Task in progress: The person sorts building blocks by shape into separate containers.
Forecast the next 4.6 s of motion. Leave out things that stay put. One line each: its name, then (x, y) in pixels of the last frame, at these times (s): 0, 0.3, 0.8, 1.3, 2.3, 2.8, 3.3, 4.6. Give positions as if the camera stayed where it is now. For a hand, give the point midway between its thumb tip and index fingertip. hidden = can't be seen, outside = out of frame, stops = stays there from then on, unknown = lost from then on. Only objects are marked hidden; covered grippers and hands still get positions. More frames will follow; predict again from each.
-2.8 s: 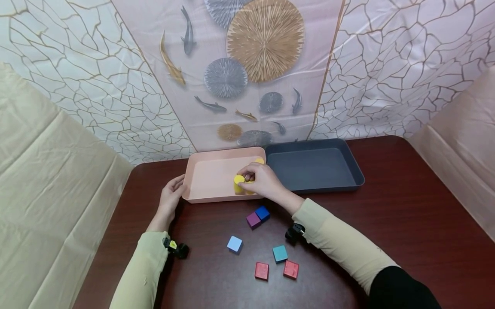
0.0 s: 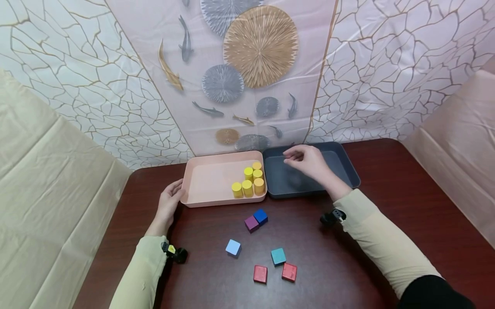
left hand: (189, 182) (189, 182) (190, 182) (190, 183) (182, 183) (187, 189) (205, 203) (235, 236)
right hand: (290, 158) (310, 157) (339, 155) (353, 161) (350, 166) stops

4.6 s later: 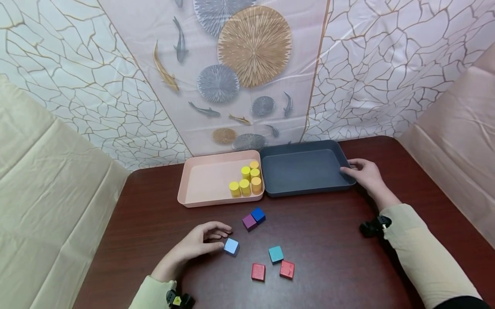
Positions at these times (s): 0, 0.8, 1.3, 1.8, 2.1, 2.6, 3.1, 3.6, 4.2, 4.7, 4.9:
light blue cube: (231, 246) (231, 246) (232, 245) (233, 239) (233, 232) (241, 218) (250, 209) (262, 200) (276, 184) (289, 177) (293, 177)
left hand: (233, 235) (235, 242) (235, 241) (235, 235) (237, 228) (243, 215) (252, 206) (263, 196) (277, 181) (290, 176) (294, 176)

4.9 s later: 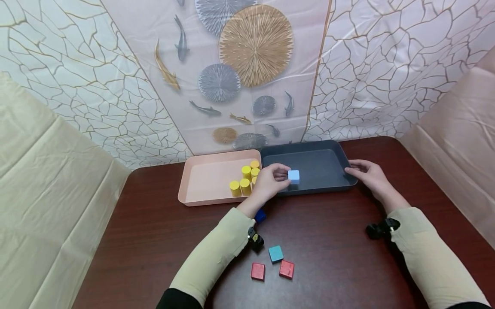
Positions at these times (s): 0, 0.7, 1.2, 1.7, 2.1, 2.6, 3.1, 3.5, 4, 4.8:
left hand: (295, 176) (298, 179) (298, 181) (298, 181) (299, 180) (297, 177) (297, 177) (291, 180) (278, 184) (265, 196)

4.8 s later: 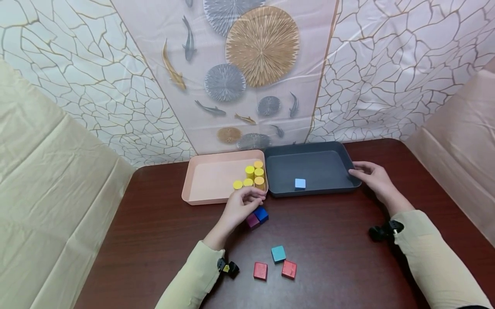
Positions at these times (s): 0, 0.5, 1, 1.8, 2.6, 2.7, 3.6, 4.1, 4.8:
purple cube: (253, 221) (253, 221) (253, 221) (253, 221) (252, 221) (253, 220) (251, 217) (249, 215) (252, 209)
left hand: (268, 196) (263, 201) (258, 204) (257, 212) (259, 219) (258, 220) (256, 216) (255, 212) (258, 207)

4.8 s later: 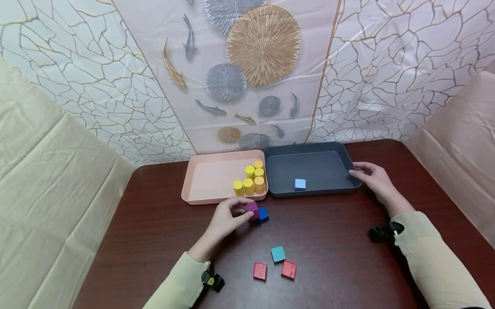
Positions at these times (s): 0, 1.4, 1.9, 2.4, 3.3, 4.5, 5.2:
purple cube: (252, 209) (278, 182) (287, 180) (290, 179) (291, 184) (289, 185) (289, 187)
left hand: (258, 207) (283, 181) (292, 177) (294, 177) (295, 183) stops

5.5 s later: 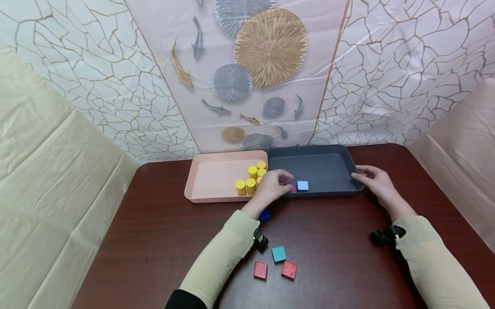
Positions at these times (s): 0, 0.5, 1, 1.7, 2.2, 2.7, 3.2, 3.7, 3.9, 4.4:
left hand: (296, 182) (295, 183) (288, 187) (278, 195) (274, 199) (270, 203) (270, 208) (270, 212) stops

